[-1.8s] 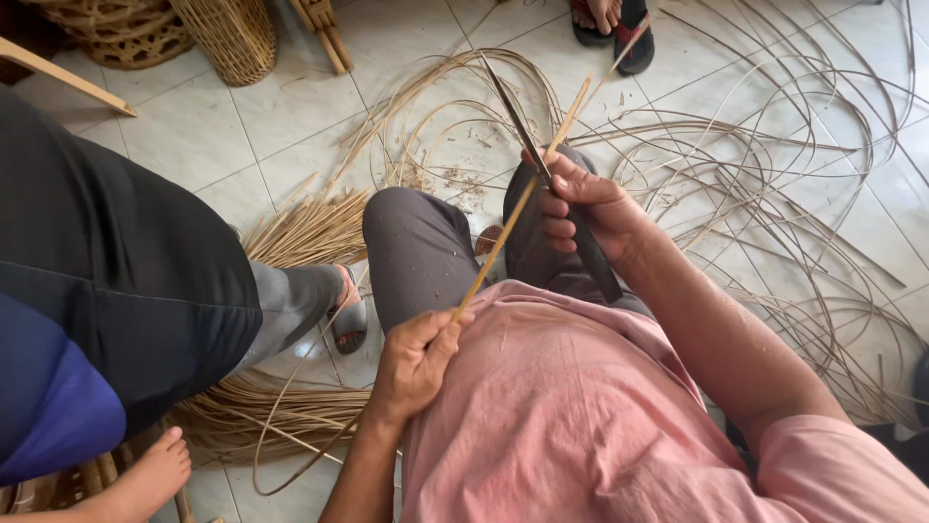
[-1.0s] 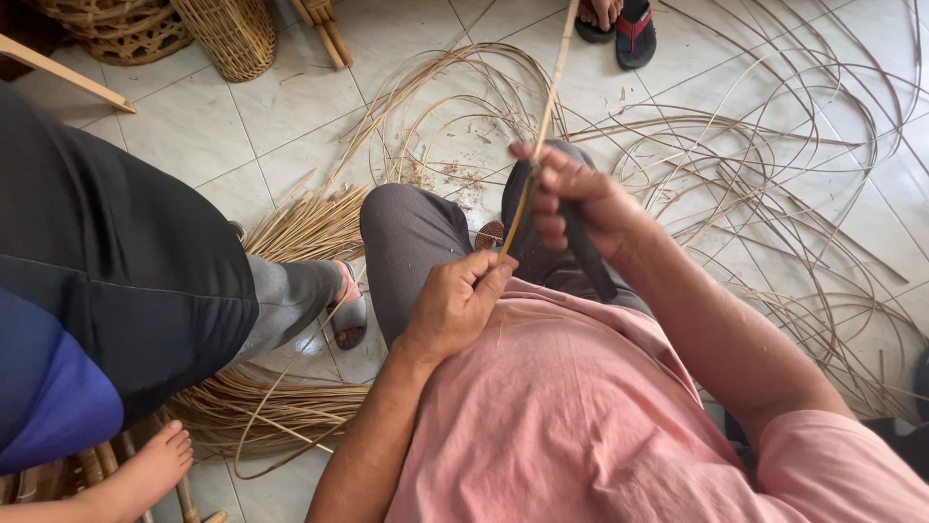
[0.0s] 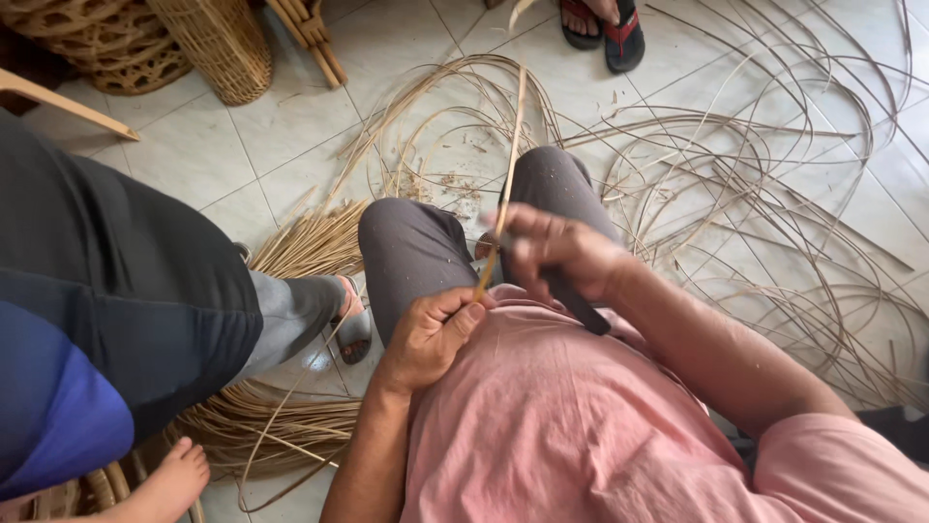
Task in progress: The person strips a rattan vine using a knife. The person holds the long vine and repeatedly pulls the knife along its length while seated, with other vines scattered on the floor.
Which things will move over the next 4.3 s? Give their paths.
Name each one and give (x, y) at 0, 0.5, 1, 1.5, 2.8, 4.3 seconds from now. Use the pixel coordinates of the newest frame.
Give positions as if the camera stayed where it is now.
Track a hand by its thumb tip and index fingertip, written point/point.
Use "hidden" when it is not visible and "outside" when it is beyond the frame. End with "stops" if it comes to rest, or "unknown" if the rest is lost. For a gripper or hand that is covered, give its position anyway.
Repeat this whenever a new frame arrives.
black-handled knife: (505, 247) (495, 245) (490, 256) (483, 262) (478, 269) (481, 281)
long rattan vine: (505, 200) (502, 219) (496, 218) (491, 224) (485, 230) (464, 239)
left hand: (479, 303)/(495, 308) (496, 281)/(503, 262) (488, 252)/(500, 267) (469, 259)/(473, 291) (465, 269)/(469, 304) (450, 300)/(468, 312)
right hand: (515, 261)/(485, 230) (499, 250)/(482, 220) (491, 266)/(468, 229) (484, 276)/(467, 242) (481, 286)/(462, 245) (499, 295)/(471, 236)

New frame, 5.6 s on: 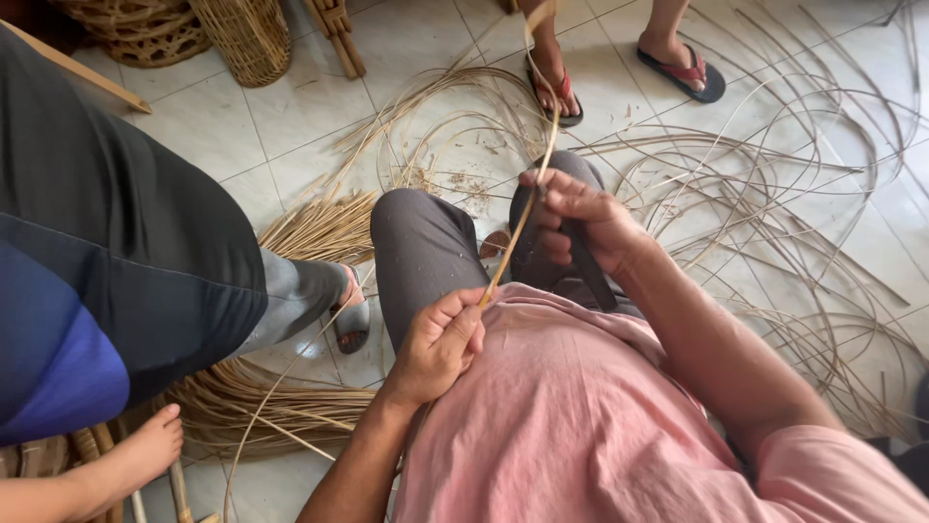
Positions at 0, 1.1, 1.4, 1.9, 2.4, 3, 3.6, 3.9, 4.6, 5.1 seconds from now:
black-handled knife: (547, 200) (561, 195) (559, 190) (521, 242) (546, 209) (517, 243) (555, 175) (559, 183) (522, 247) (502, 250)
long rattan vine: (525, 215) (532, 193) (536, 192) (510, 216) (524, 212) (502, 227) (517, 212) (518, 223) (482, 231) (489, 230)
left hand: (477, 304)/(497, 297) (474, 296)/(497, 283) (474, 302)/(496, 290) (470, 310)/(487, 296) (468, 310)/(486, 296) (466, 303)/(484, 287) (441, 338)/(465, 317) (446, 344)/(469, 322) (465, 281)/(484, 274) (468, 290)/(476, 249)
right hand: (541, 209)/(518, 190) (552, 197)/(530, 173) (556, 202)/(526, 182) (525, 237)/(507, 221) (545, 217)/(511, 195) (528, 241)/(497, 213) (565, 179)/(544, 161) (568, 184)/(542, 164) (523, 235)/(496, 199) (478, 268)/(491, 269)

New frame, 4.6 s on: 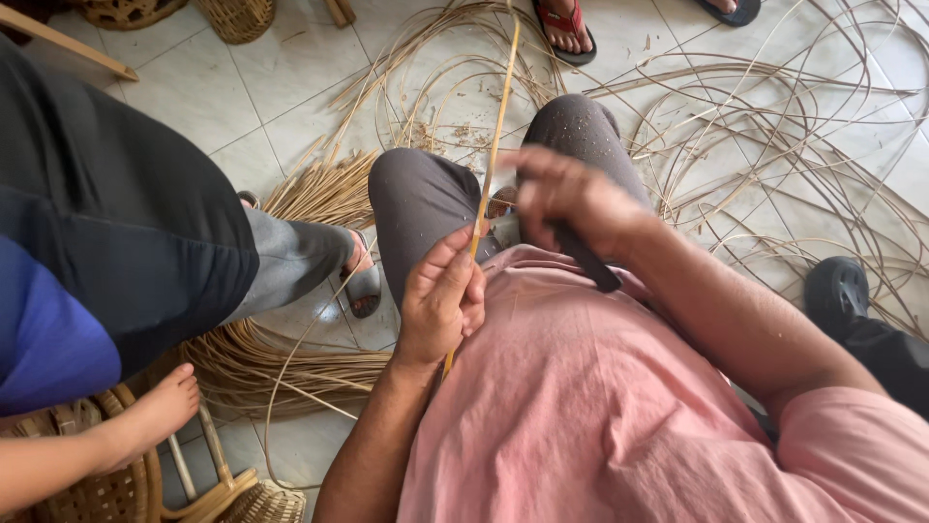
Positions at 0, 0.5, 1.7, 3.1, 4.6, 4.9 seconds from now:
black-handled knife: (530, 211) (508, 216) (580, 206) (554, 192) (530, 194) (524, 185)
long rattan vine: (485, 196) (493, 193) (490, 198) (507, 173) (503, 171) (499, 168)
left hand: (468, 252)/(489, 243) (473, 260)/(480, 215) (465, 283)/(473, 240) (478, 234)/(498, 238) (495, 203)/(505, 213) (480, 219)/(498, 232)
right hand: (530, 198)/(500, 159) (483, 236)/(497, 237) (560, 178)/(514, 191) (533, 169)/(509, 152) (517, 166)/(501, 159) (510, 178)/(501, 174)

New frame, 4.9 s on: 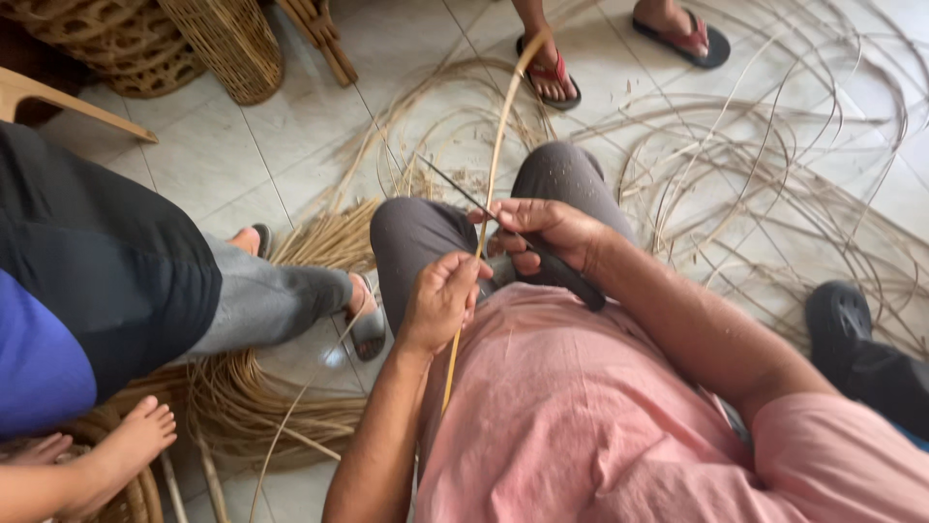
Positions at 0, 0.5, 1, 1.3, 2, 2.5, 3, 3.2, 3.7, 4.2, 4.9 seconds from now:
black-handled knife: (511, 230) (503, 255) (492, 269) (487, 271) (472, 277) (472, 281) (470, 283) (530, 234) (513, 235) (512, 235) (516, 224)
long rattan vine: (486, 215) (480, 210) (469, 221) (468, 237) (462, 246) (459, 253) (464, 257) (457, 257) (472, 250) (481, 239) (489, 231)
left hand: (471, 262)/(489, 274) (472, 274)/(483, 293) (463, 294)/(475, 310) (464, 274)/(471, 288) (458, 288)/(474, 290) (460, 288)/(468, 301) (454, 287)/(472, 295) (451, 308)/(468, 295) (465, 313)/(477, 293) (466, 311)/(484, 289) (469, 315)/(487, 298)
right hand: (497, 223)/(488, 221) (492, 244)/(471, 239) (476, 264)/(477, 267) (475, 270)/(471, 269) (464, 278)/(450, 266) (472, 288)/(454, 256) (471, 289)/(460, 264) (507, 222)/(494, 217) (494, 238)/(479, 231) (497, 235)/(486, 233) (499, 225)/(494, 225)

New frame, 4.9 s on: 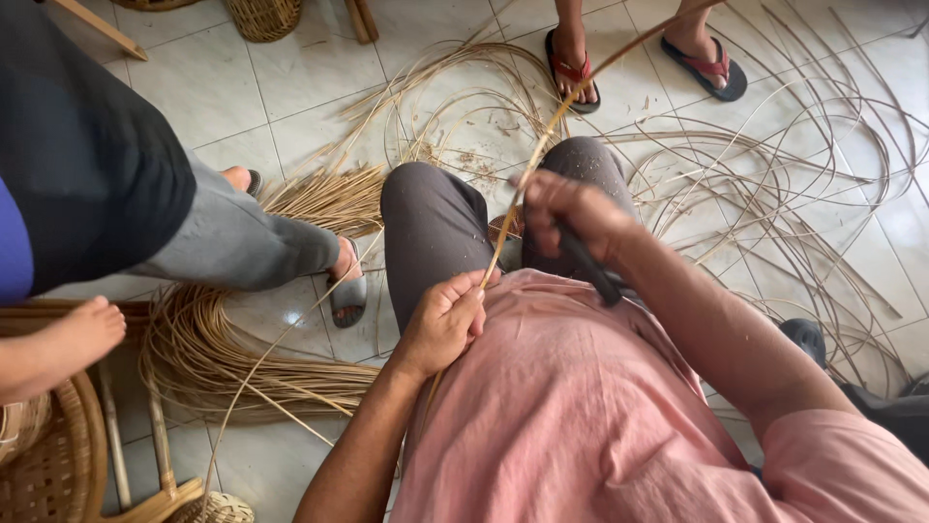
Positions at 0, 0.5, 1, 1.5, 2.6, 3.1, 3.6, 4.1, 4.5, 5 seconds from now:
black-handled knife: (540, 208) (545, 235) (574, 193) (558, 186) (577, 161) (543, 189) (514, 210) (531, 255) (572, 214) (562, 174)
long rattan vine: (512, 211) (509, 218) (520, 218) (513, 211) (539, 211) (526, 212) (509, 221) (527, 276) (540, 222) (539, 218)
left hand: (477, 292)/(497, 278) (478, 293)/(497, 276) (475, 295)/(496, 282) (471, 292)/(493, 280) (507, 270)/(497, 290) (537, 188)/(532, 190) (493, 202)/(472, 212) (263, 94)/(256, 118) (409, 207)/(421, 211) (504, 285)/(526, 283)
right hand: (524, 206)/(517, 206) (529, 212)/(524, 208) (550, 174)/(543, 171) (544, 188)/(526, 181) (566, 135)/(553, 164) (537, 164)/(529, 196) (510, 192)/(519, 224) (523, 241)/(526, 268) (548, 181)/(548, 207) (559, 152)/(542, 179)

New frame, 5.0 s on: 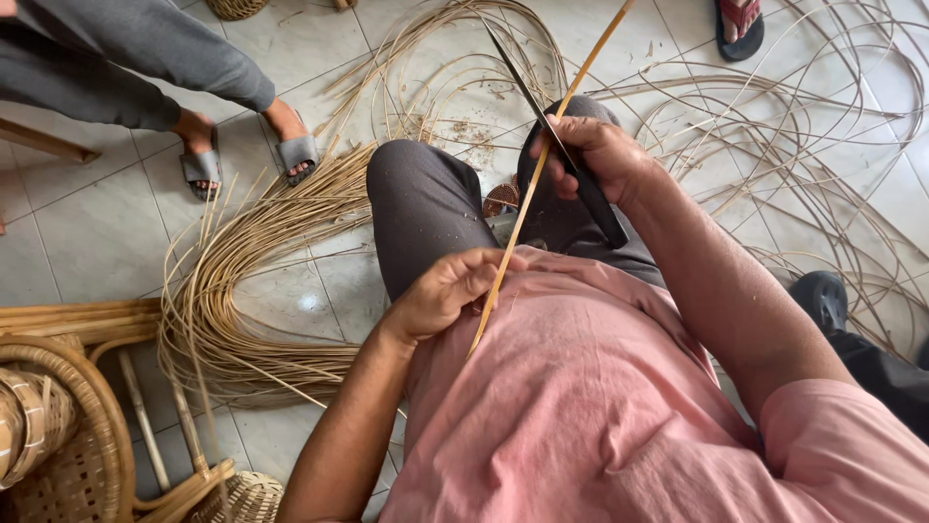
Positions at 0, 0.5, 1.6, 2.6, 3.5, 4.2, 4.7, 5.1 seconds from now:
black-handled knife: (555, 138) (554, 145) (551, 174) (531, 227) (572, 186) (529, 240) (565, 174) (584, 114)
long rattan vine: (531, 189) (530, 199) (506, 202) (502, 190) (519, 180) (508, 196) (510, 188) (534, 184)
left hand: (495, 265)/(520, 260) (402, 218)/(392, 190) (487, 245)/(499, 257) (493, 230)/(503, 244) (486, 257)/(501, 261) (488, 252)/(503, 256) (487, 258)/(497, 267) (484, 286)/(498, 294)
right hand: (549, 114)/(533, 146) (546, 121)/(533, 154) (534, 139)/(509, 150) (518, 206)/(510, 196) (551, 170)/(526, 160) (536, 209)/(510, 195) (538, 160)/(525, 149) (581, 94)/(554, 94)

